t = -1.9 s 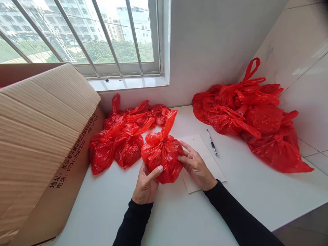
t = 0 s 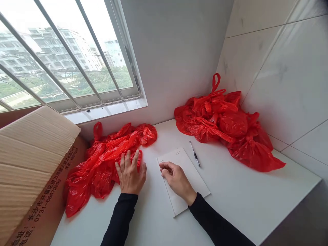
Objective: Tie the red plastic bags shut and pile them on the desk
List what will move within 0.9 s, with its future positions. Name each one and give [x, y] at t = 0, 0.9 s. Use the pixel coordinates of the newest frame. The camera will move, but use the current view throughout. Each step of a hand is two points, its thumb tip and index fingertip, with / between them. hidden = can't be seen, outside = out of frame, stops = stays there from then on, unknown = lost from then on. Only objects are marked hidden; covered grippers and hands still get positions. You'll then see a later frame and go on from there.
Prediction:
left hand: [145, 161]/[139, 150] [146, 184]/[144, 174]
right hand: [162, 169]/[159, 166] [206, 91]/[205, 93]

